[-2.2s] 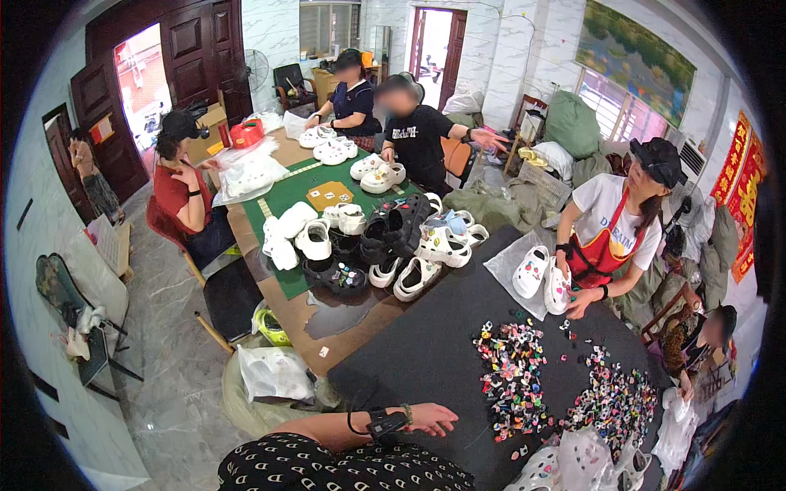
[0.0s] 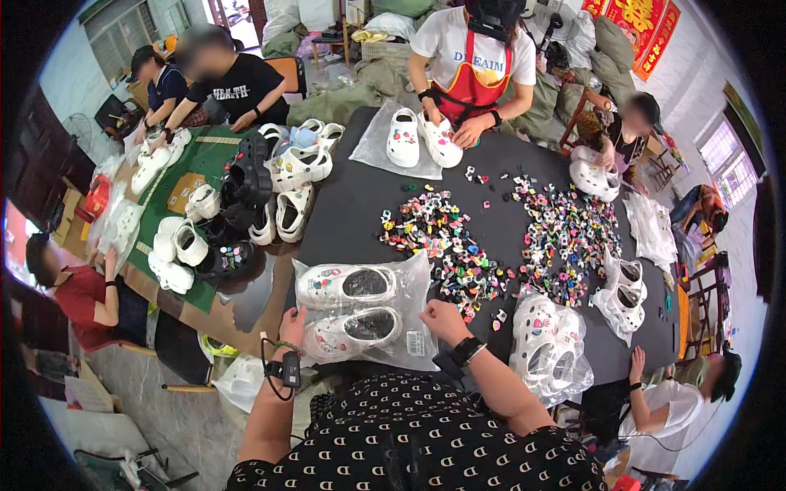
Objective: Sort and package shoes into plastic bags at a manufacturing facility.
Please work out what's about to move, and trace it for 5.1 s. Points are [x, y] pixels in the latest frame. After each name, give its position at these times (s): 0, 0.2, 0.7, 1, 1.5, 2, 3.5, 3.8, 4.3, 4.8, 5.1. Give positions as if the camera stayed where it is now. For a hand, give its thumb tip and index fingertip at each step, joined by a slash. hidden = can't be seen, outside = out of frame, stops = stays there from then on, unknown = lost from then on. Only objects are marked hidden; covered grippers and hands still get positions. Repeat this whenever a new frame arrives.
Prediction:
white clog with charms: [346, 286] [344, 280] [344, 282] [348, 280] [346, 277] [360, 281] [420, 297] [418, 286] [412, 297] [416, 296] [419, 295]
white clog with charms: [351, 333] [351, 327] [353, 334] [350, 331] [349, 330] [352, 329] [381, 326] [373, 312] [358, 316] [357, 310] [361, 305]
clear plastic bag: [381, 309] [377, 304] [360, 306] [359, 302] [354, 298] [340, 304] [313, 304] [290, 293] [180, 243] [218, 182] [164, 194]
left hand: [303, 306]/[295, 309] [298, 306]/[291, 309] [312, 304]/[301, 307] [313, 302]/[303, 305] [315, 298]/[316, 312] [295, 301]/[296, 312] [337, 352]/[343, 317] [300, 321]/[304, 309] [183, 270]/[188, 258] [216, 200]/[223, 193] [162, 204]/[161, 199]
right hand: [421, 314]/[432, 313] [429, 293]/[417, 300] [399, 311]/[394, 297] [391, 314]/[377, 296] [376, 306]/[375, 286] [395, 306]/[400, 303] [415, 336]/[429, 320] [402, 327]/[418, 316] [392, 327]/[413, 330] [395, 327]/[418, 329] [398, 335]/[421, 334]

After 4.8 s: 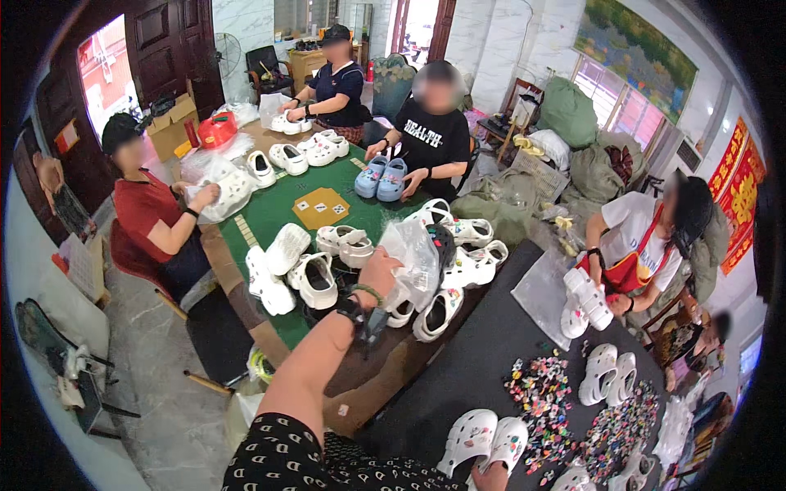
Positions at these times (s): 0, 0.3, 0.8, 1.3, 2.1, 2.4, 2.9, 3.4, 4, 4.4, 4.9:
white clog with charms: [508, 446] [509, 443] [511, 440] [513, 445] [510, 453] [484, 440] [480, 442] [466, 448] [483, 463] [466, 460] [462, 456]
white clog with charms: [467, 443] [471, 439] [473, 435] [474, 442] [473, 442] [465, 416] [451, 411] [446, 410] [464, 421] [449, 414] [449, 414]
clear plastic bag: [411, 260] [327, 214] [274, 198] [245, 199] [245, 199] [245, 199] [245, 199] [245, 199] [245, 199] [245, 199] hidden
left hand: [388, 267]/[399, 267] [315, 219]/[314, 212] [277, 201]/[254, 195] [380, 221]/[379, 199] [403, 337]/[408, 333] [438, 417]/[441, 409] [458, 437]/[447, 417] [442, 436]/[437, 428] [451, 456]/[461, 442] [456, 454]/[450, 456] [466, 447]/[454, 450]
right hand: [479, 463]/[491, 470] [476, 469]/[490, 474] [473, 484]/[484, 473] [476, 477]/[490, 480] [476, 459]/[488, 462] [451, 443]/[461, 442] outside/[482, 484] outside/[498, 486] [497, 482]/[498, 476] [477, 468]/[488, 454] [467, 471]/[476, 457]

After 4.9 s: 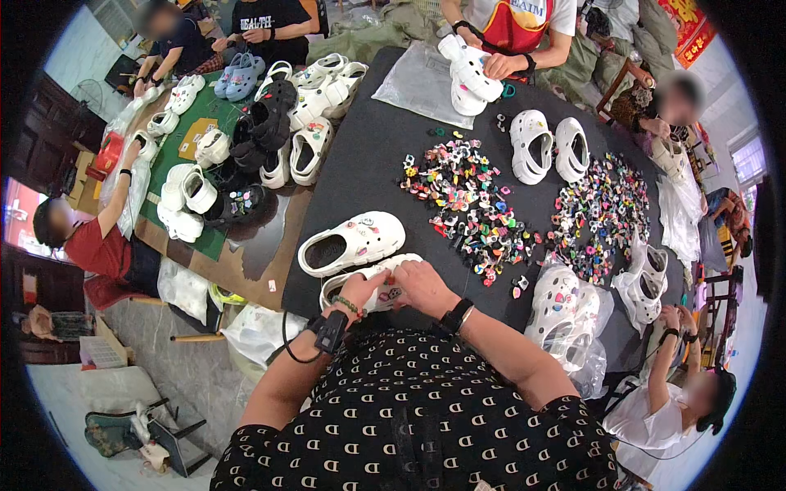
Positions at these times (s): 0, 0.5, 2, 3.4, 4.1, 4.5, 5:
white clog with charms: [375, 285] [374, 284] [374, 289] [374, 289] [372, 294] [372, 295] [316, 274]
white clog with charms: [352, 243] [352, 243] [358, 242] [354, 250] [343, 253] [344, 252] [297, 249]
left hand: [384, 273]/[380, 281] [394, 279]/[387, 287] [358, 227]/[354, 249] [366, 234]/[364, 256] [350, 298]/[325, 282] [345, 289]/[333, 279] [311, 275]/[298, 276]
right hand: [399, 301]/[397, 280] [403, 298]/[396, 283] [378, 233]/[386, 216] [446, 225]/[450, 225] [447, 291]/[446, 279] [435, 299]/[435, 281] [421, 296]/[425, 274]

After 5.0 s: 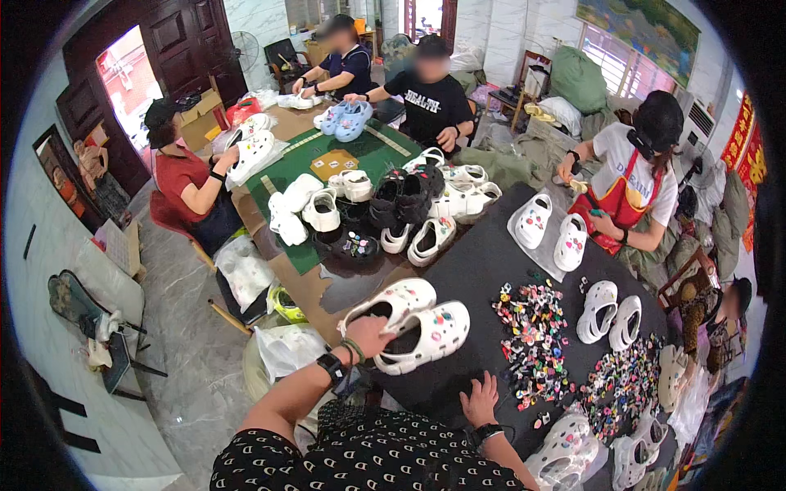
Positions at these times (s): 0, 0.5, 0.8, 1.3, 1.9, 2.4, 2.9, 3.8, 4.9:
white clog with charms: [426, 336] [367, 202] [358, 170] [372, 171] [382, 174] [362, 176] stops
white clog with charms: [389, 309] [332, 194] [329, 164] [339, 166] [338, 174] hidden hidden hidden [308, 186]
white clog with colorful charms: [559, 447] [559, 447] [559, 447] [559, 447] [559, 447] [559, 447] [559, 447] [556, 446] [457, 392]
white clog with colorful charms: [582, 462] [582, 462] [582, 462] [582, 462] [582, 462] [582, 462] [582, 462] [572, 465] [499, 361]
clear plastic bag: [569, 457] [569, 457] [569, 457] [569, 457] [569, 457] [579, 474] [568, 472] [572, 465] [506, 369]
left hand: [395, 336]/[382, 331] [344, 213]/[335, 213] [341, 178]/[332, 178] [354, 184]/[343, 182] [371, 200]/[369, 182] [416, 311]/[423, 299] [482, 387]/[489, 381] [469, 405]/[475, 398] [456, 326]/[460, 324]
right hand: [462, 397]/[474, 381] [452, 387]/[473, 371] [449, 393]/[472, 376] [452, 395]/[472, 380] [444, 386]/[465, 367] [576, 467]/[575, 467] outside [546, 470]/[549, 471] [492, 416]/[503, 407]

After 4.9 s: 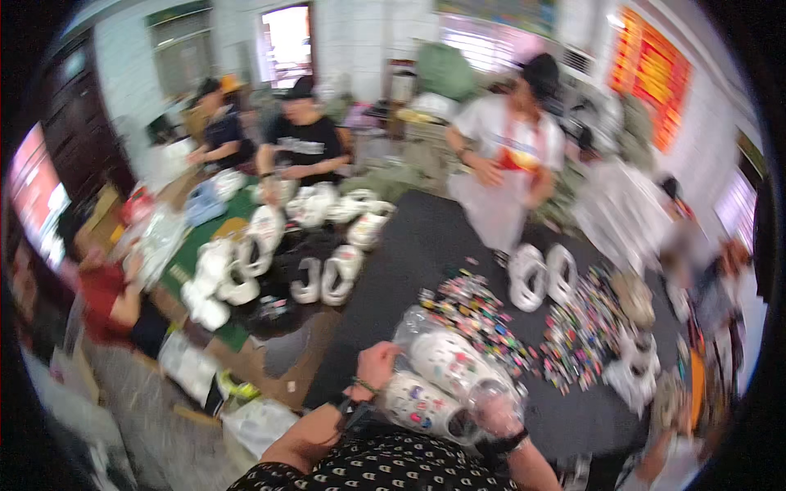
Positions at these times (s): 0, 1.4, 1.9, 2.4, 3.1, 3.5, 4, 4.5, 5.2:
white clog with colorful charms: [424, 408] [416, 386] [428, 382] [421, 374] [430, 391] [409, 371] [401, 366] stops
white clog with colorful charms: [452, 365] [459, 368] [472, 365] [465, 360] [474, 378] [455, 377] [440, 383] stops
clear plastic bag: [452, 374] [217, 281] [182, 236] [175, 244] [181, 237] [181, 237] [181, 237] hidden hidden
left hand: [395, 350]/[398, 347] [198, 283]/[205, 289] [179, 261]/[180, 257] [229, 278]/[224, 281] [214, 287]/[223, 288] [313, 336]/[319, 334] [406, 404]/[406, 396] [429, 405]/[427, 398] [443, 385]/[448, 384]
right hand: [469, 414]/[476, 403] [455, 407]/[475, 405] [466, 435]/[471, 422] [476, 421]/[495, 418] [465, 418]/[482, 415] [424, 389]/[437, 402] [431, 417]/[428, 409] [461, 418]/[461, 412] [453, 392]/[453, 375]

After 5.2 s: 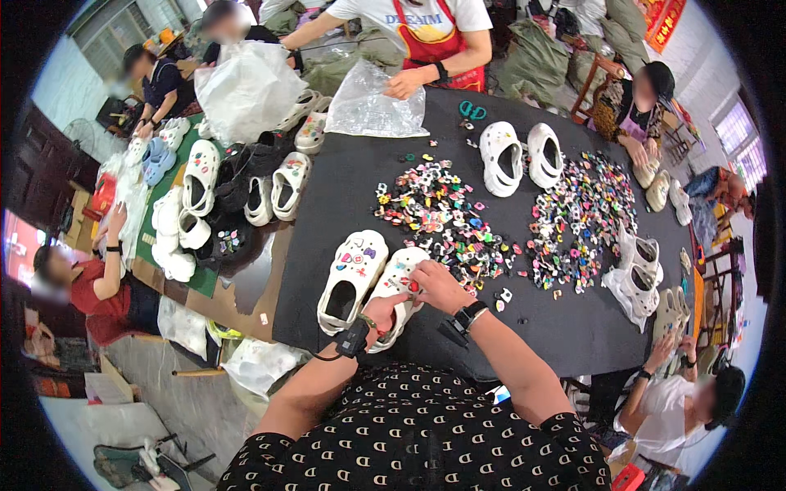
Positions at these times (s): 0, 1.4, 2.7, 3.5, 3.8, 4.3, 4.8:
white clog with colorful charms: [398, 292] [409, 303] [408, 303] [402, 314] stops
left hand: [405, 294]/[413, 290] [410, 297]/[420, 294] [387, 312]/[391, 311] [368, 317]/[361, 309] [338, 305]/[330, 297] [342, 264]/[357, 262] [361, 270]/[362, 262]
right hand: [418, 300]/[413, 282] [434, 320]/[427, 307] [448, 315]/[439, 312] [503, 299]/[506, 290] [515, 280]/[531, 266] [435, 271]/[433, 264] [363, 263]/[351, 254]

